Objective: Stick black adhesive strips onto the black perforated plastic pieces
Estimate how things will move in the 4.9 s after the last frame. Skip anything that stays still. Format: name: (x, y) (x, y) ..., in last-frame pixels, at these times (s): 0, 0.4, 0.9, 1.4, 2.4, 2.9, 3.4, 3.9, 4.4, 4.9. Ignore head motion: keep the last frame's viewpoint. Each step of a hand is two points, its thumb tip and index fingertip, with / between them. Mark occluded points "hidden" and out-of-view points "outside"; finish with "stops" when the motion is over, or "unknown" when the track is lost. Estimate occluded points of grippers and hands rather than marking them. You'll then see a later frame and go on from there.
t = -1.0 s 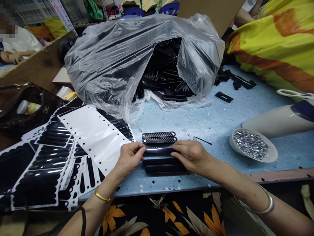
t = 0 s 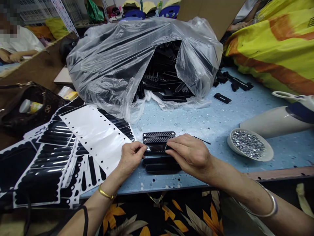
black adhesive strip: (158, 148) (158, 149) (157, 152) (159, 156) (159, 149) stops
right hand: (169, 147)/(165, 150) (171, 148)/(167, 153) (166, 158)/(162, 160) unknown

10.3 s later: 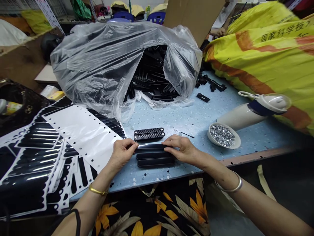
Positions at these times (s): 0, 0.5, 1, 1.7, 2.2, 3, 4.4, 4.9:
white backing sheet: (83, 136) (83, 136) (83, 136) (99, 138) (80, 150) hidden (37, 144) (37, 144)
sheet of black adhesive strips: hidden hidden hidden hidden hidden (93, 129) (57, 157) (65, 152)
left hand: (138, 144)/(138, 149) (137, 144)/(138, 149) (137, 144)/(141, 149) (61, 119)/(58, 118) (66, 148)/(69, 148) unknown
right hand: (165, 148)/(160, 146) (180, 138)/(177, 138) (160, 138)/(167, 150) (100, 134)/(102, 129) (77, 153)/(69, 128) (106, 153)/(109, 143) (90, 191)/(90, 192) (94, 183)/(94, 187)

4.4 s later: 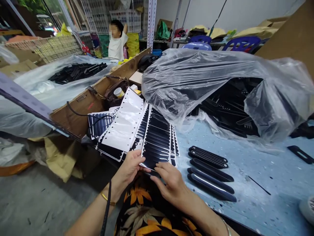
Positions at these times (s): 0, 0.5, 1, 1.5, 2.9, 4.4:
black adhesive strip: (150, 168) (150, 169) (153, 159) (158, 155) (164, 170) (219, 210)
left hand: (150, 155)/(150, 156) (149, 160)/(145, 166) (154, 162)/(150, 168) (164, 162)/(158, 170) (156, 171)/(157, 173) (220, 182)/(213, 184)
right hand: (154, 172)/(152, 173) (157, 168)/(155, 171) (149, 173)/(152, 169) (160, 162)/(158, 178) (171, 169)/(170, 174) (231, 208)/(210, 205)

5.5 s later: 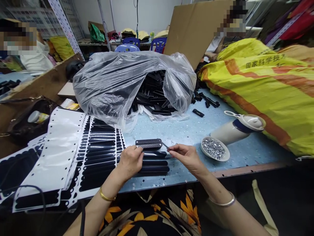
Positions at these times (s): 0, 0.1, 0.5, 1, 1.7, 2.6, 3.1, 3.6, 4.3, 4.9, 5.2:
black adhesive strip: (164, 145) (156, 149) (161, 143) (156, 150) (146, 149) (146, 150) (146, 150) (146, 151) (147, 151) (149, 151) (150, 150)
left hand: (141, 152)/(143, 154) (141, 153)/(142, 157) (134, 151)/(136, 149) (137, 153)/(140, 148) (137, 153)/(141, 148) (135, 150)/(139, 149) stops
right hand: (169, 151)/(168, 150) (165, 153)/(164, 152) (164, 148)/(163, 146) (163, 152)/(162, 151) (154, 151)/(152, 150) (154, 151)/(152, 152) (154, 152)/(153, 153) (154, 151)/(153, 152) (155, 150)/(152, 149) (168, 152)/(166, 149) (164, 152)/(162, 149)

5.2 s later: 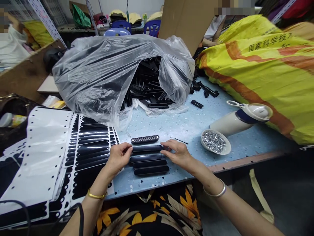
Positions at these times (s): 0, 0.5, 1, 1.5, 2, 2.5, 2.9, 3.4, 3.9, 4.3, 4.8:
black adhesive strip: (147, 148) (156, 149) (156, 149) (157, 149) (157, 148) (157, 148) (157, 148) (148, 149) stops
thin black pick tool: (182, 141) (178, 139) (174, 144) (168, 146) (167, 144) (177, 136) stops
left hand: (131, 148)/(133, 149) (153, 149)/(156, 149) (155, 150)/(155, 153) (155, 150)/(157, 153) (155, 150)/(159, 152) (155, 150)/(157, 152) (155, 150)/(157, 151) (135, 148)/(135, 148) stops
right hand: (162, 149)/(159, 146) (182, 140)/(181, 144) (172, 145)/(168, 147) (167, 143)/(165, 149) (165, 144)/(164, 149) (175, 137)/(171, 137) (161, 147)/(163, 149) (159, 146)/(163, 149) (160, 144)/(163, 147) stops

